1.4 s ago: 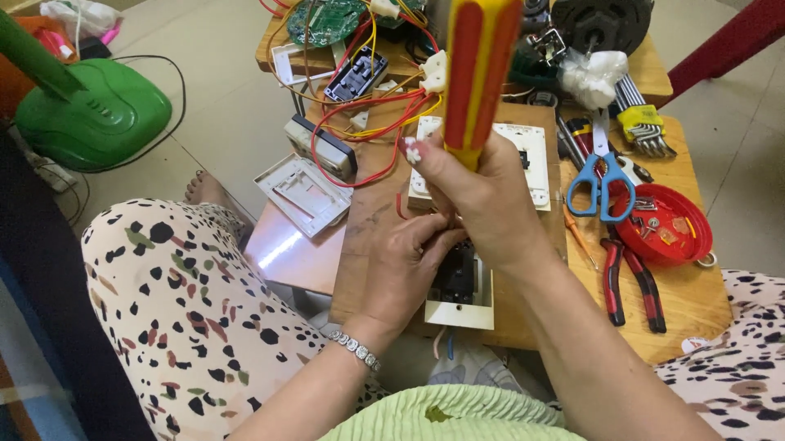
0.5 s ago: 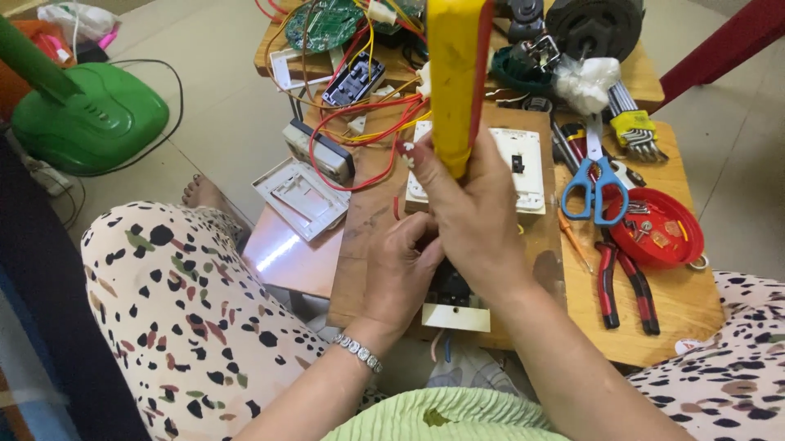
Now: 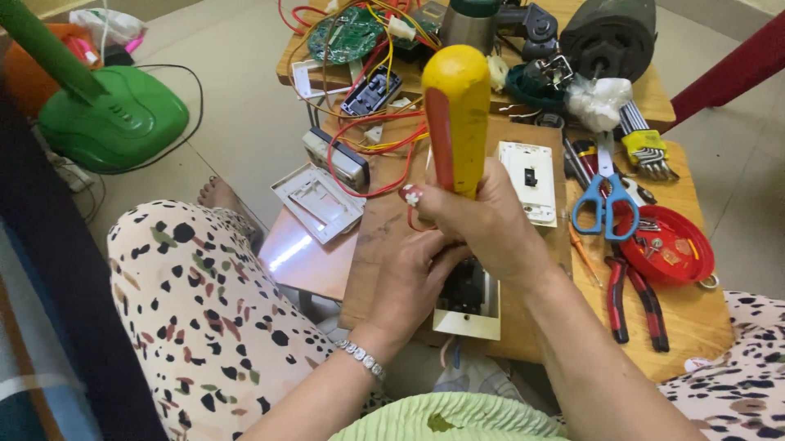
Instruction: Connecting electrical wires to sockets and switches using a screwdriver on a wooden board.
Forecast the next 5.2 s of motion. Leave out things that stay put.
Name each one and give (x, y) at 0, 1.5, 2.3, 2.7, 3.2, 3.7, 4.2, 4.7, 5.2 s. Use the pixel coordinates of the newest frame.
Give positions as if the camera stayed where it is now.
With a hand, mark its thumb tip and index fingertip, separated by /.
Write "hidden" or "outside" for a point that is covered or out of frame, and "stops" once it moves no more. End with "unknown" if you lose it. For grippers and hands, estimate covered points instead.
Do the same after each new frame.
large yellow and red screwdriver: (457, 145) (479, 131) (490, 133) (477, 140) (622, 150) (613, 205) stops
left hand: (462, 253)/(466, 242) (460, 250)/(457, 241) (464, 249)/(460, 237) (465, 246)/(455, 246) (443, 250)/(447, 235) (484, 306)/(472, 254) (482, 299)/(470, 252) stops
right hand: (419, 198)/(430, 205) (426, 170)/(445, 172) (448, 191)/(458, 180) (448, 203)/(447, 191) (567, 160)/(565, 146) (587, 212)/(591, 199) (584, 211)/(585, 194) stops

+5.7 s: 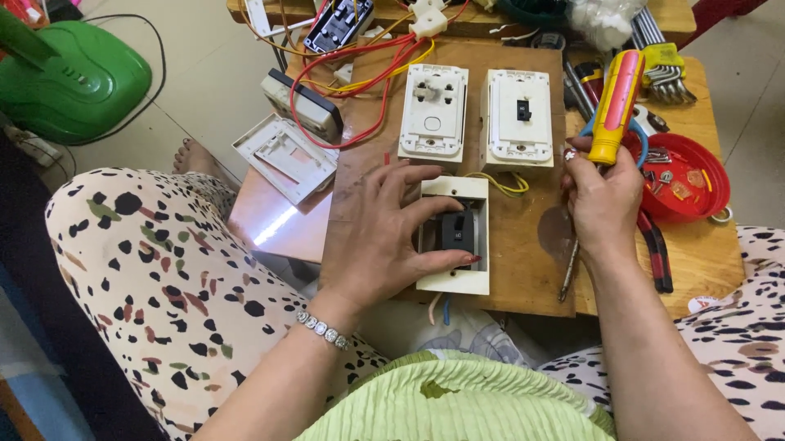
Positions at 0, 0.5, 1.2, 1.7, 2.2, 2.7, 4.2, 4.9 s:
large yellow and red screwdriver: (605, 151) (606, 153) (603, 152) (603, 152) (603, 150) (602, 149) (600, 150) (656, 148)
left hand: (470, 262)/(456, 210) (471, 262)/(458, 211) (431, 202)/(420, 175) (423, 192)/(423, 175) (396, 174)/(415, 192) (422, 222)/(417, 176) (418, 231)/(416, 175) (419, 232)/(420, 177)
right hand: (575, 162)/(575, 141) (577, 164)/(577, 143) (573, 162)/(573, 144) (573, 161)/(572, 143) (573, 161)/(571, 142) (573, 161)/(572, 143) (570, 153)/(574, 148) (662, 141)/(649, 139)

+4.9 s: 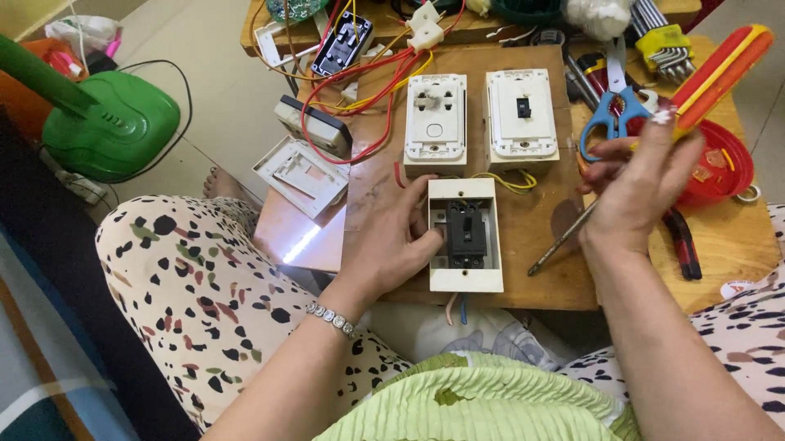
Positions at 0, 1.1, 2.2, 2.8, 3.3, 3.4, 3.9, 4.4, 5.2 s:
large yellow and red screwdriver: (669, 126) (647, 161) (647, 162) (648, 163) (642, 164) (644, 162) (619, 162) (597, 138) (575, 141)
red plastic lid with screws: (704, 162) (687, 164) stops
right hand: (673, 118)/(661, 118) (688, 133)/(664, 137) (714, 137)/(686, 138) (707, 137)/(677, 137) (700, 142)/(671, 140) (700, 136)/(674, 131) (601, 136)/(638, 108) (601, 128)/(633, 105) (577, 138)/(603, 111)

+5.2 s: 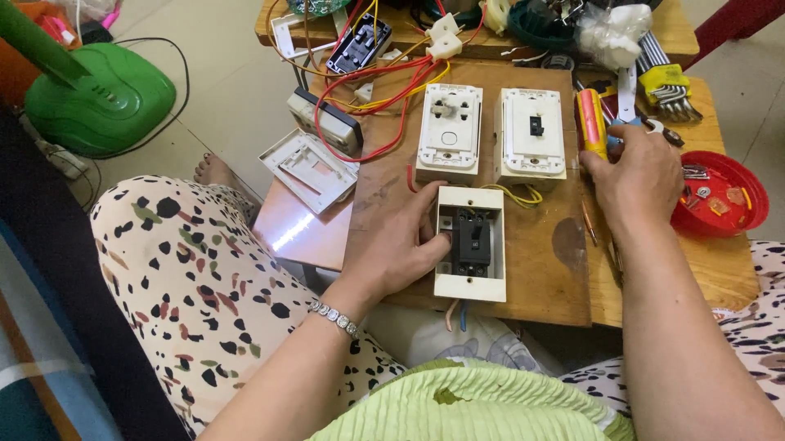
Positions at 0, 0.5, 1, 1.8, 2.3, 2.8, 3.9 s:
right hand: (587, 156)/(614, 134) (598, 209)/(587, 190) (593, 183)/(582, 162) (593, 175)/(586, 148) (590, 171)/(589, 156) (583, 178)/(593, 169) (588, 165)/(594, 160)

